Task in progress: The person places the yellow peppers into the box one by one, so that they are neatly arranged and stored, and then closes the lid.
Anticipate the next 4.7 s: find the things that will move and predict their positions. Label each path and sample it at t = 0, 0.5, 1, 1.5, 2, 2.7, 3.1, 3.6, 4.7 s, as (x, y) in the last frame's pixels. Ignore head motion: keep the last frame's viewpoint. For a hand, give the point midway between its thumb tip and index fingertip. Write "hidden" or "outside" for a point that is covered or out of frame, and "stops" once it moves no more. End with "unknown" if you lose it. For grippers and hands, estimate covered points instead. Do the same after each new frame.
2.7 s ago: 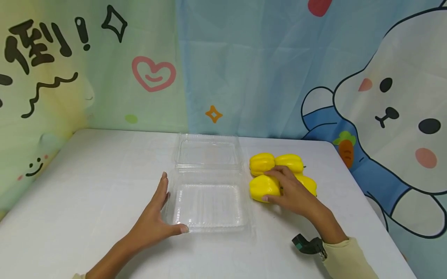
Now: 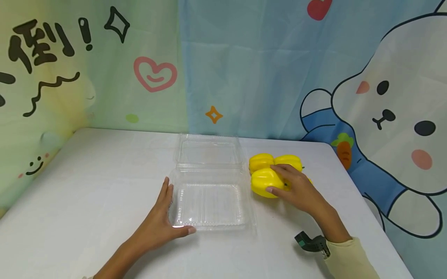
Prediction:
yellow bell pepper: (267, 183) (267, 178) (257, 181) (251, 185) (243, 193) (235, 204) (235, 206) (232, 208) (228, 210)
right hand: (273, 177) (273, 173) (264, 178) (259, 183) (251, 189) (243, 198) (242, 199) (239, 202) (234, 204)

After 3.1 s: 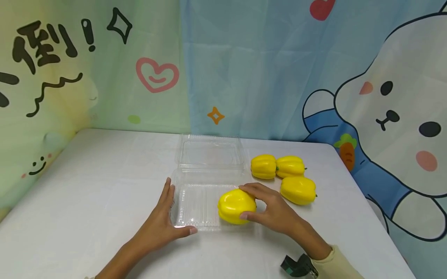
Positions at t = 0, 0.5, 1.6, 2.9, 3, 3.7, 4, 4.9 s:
yellow bell pepper: (237, 207) (233, 209) (230, 211) stops
right hand: (244, 200) (240, 203) (235, 206) (236, 204) (236, 203) (238, 200) (242, 195) (267, 183)

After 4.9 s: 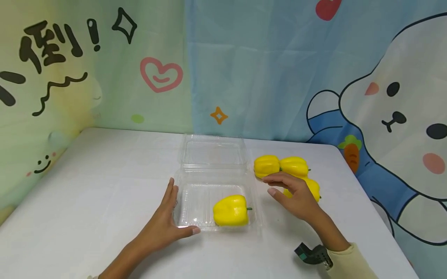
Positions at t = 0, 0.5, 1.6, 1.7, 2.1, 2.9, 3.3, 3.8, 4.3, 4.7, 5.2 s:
yellow bell pepper: (302, 191) (302, 191) (302, 191) (302, 191) (302, 191) (301, 193) (301, 193) (300, 193) (297, 190) (288, 190) (282, 181)
right hand: (271, 184) (294, 173) (311, 176) (311, 177) (310, 179) (307, 185) (307, 185) (307, 185) (303, 183) (293, 182) (290, 174)

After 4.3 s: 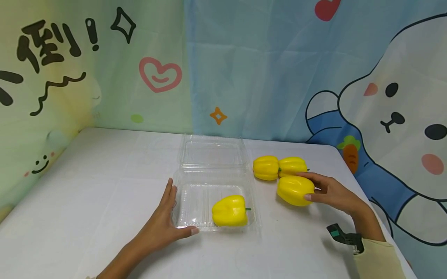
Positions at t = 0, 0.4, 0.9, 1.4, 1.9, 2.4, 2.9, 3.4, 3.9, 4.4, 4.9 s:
yellow bell pepper: (296, 191) (287, 190) (281, 181) (269, 182) (264, 175) (252, 173) (239, 174) (231, 178) (230, 181) stops
right hand: (302, 183) (293, 182) (289, 174) (277, 175) (272, 170) (262, 167) (249, 168) (241, 172) (238, 175) stops

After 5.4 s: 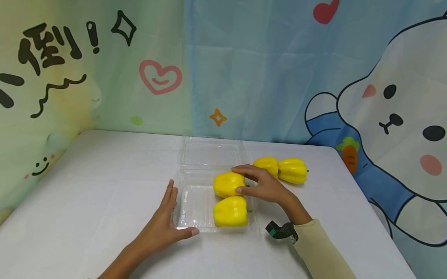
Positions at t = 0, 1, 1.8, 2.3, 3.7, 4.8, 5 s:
right hand: (240, 179) (239, 181) (239, 178) (243, 174) (270, 157) (266, 165) (266, 165)

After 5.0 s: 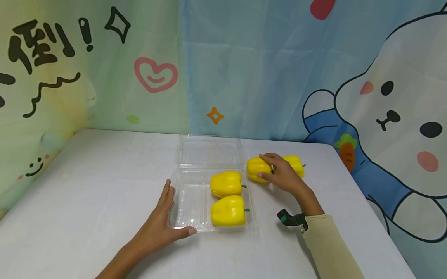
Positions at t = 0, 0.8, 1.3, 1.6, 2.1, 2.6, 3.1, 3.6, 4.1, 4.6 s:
yellow bell pepper: (259, 170) (259, 170) (258, 169) (259, 166) (260, 163) (260, 161) (254, 158) (242, 164) (230, 169) (218, 175)
right hand: (263, 164) (263, 163) (263, 162) (264, 159) (266, 157) (266, 155) (262, 154) (250, 159) (240, 165) (230, 169)

